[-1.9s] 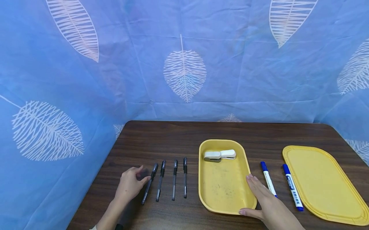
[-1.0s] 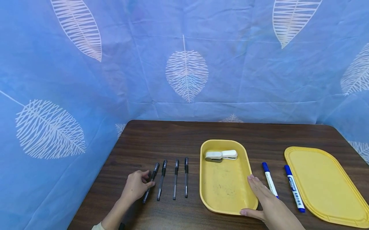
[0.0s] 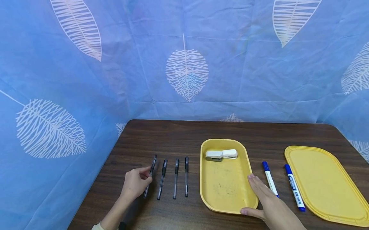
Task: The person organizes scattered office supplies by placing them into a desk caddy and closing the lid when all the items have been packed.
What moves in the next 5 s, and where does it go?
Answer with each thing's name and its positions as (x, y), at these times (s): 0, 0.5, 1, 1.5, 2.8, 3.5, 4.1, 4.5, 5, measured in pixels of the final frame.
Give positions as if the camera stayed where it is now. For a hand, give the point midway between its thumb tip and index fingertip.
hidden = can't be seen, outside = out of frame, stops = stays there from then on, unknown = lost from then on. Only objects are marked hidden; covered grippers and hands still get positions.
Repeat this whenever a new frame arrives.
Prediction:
black gel pen: (150, 176) (161, 169) (175, 164) (197, 165) (231, 180) (235, 182) (237, 186) (239, 187) (241, 187)
left hand: (155, 173) (165, 165) (179, 161) (201, 160) (235, 175) (239, 176) (241, 180) (242, 182) (243, 182)

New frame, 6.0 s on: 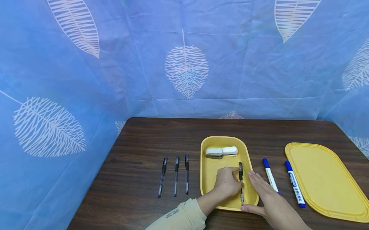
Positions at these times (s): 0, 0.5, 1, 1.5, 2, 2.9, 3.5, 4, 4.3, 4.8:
left hand: (245, 176) (242, 172) (242, 161) (235, 153) (209, 144) (165, 144) (163, 157) (165, 163) (166, 165) (167, 169)

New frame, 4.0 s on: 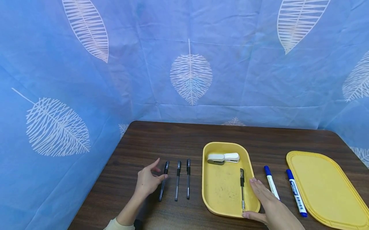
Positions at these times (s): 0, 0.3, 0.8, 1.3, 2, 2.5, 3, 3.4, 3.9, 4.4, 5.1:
black gel pen: (164, 181) (164, 181) (164, 181) (165, 180) (163, 180) (163, 175) (173, 167) (185, 162) (198, 160) (212, 163) (222, 171)
left hand: (167, 167) (168, 169) (169, 172) (169, 174) (168, 175) (168, 169) (177, 162) (190, 156) (203, 153) (217, 157) (226, 165)

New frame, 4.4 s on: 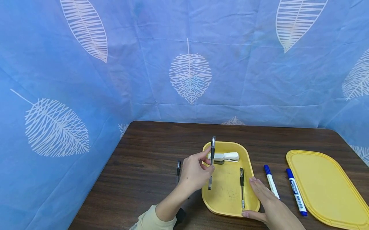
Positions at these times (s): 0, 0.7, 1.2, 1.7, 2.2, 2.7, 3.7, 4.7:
black gel pen: (212, 163) (221, 171) (224, 174) (229, 178) (230, 181) (234, 186) stops
left hand: (216, 156) (226, 164) (228, 168) (232, 172) (233, 174) (238, 182) (239, 185) (240, 182)

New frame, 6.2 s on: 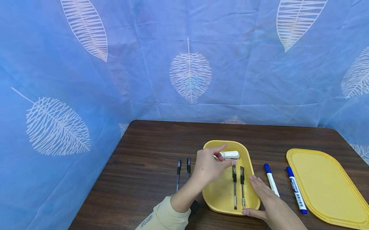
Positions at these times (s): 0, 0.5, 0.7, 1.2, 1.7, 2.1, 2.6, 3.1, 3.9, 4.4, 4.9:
left hand: (236, 152) (222, 141) (216, 139) (200, 138) (188, 141) (182, 149) (183, 159) (184, 163) (184, 169) stops

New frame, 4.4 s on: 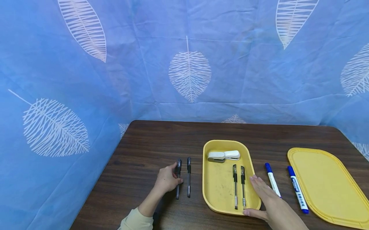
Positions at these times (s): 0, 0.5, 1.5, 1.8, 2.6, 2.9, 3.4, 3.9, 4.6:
black gel pen: (179, 179) (178, 178) (185, 167) (192, 165) (213, 171) (220, 175) (226, 182) (228, 184) (229, 186)
left hand: (184, 172) (183, 173) (189, 159) (197, 156) (217, 162) (223, 166) (228, 173) (230, 177) (233, 180)

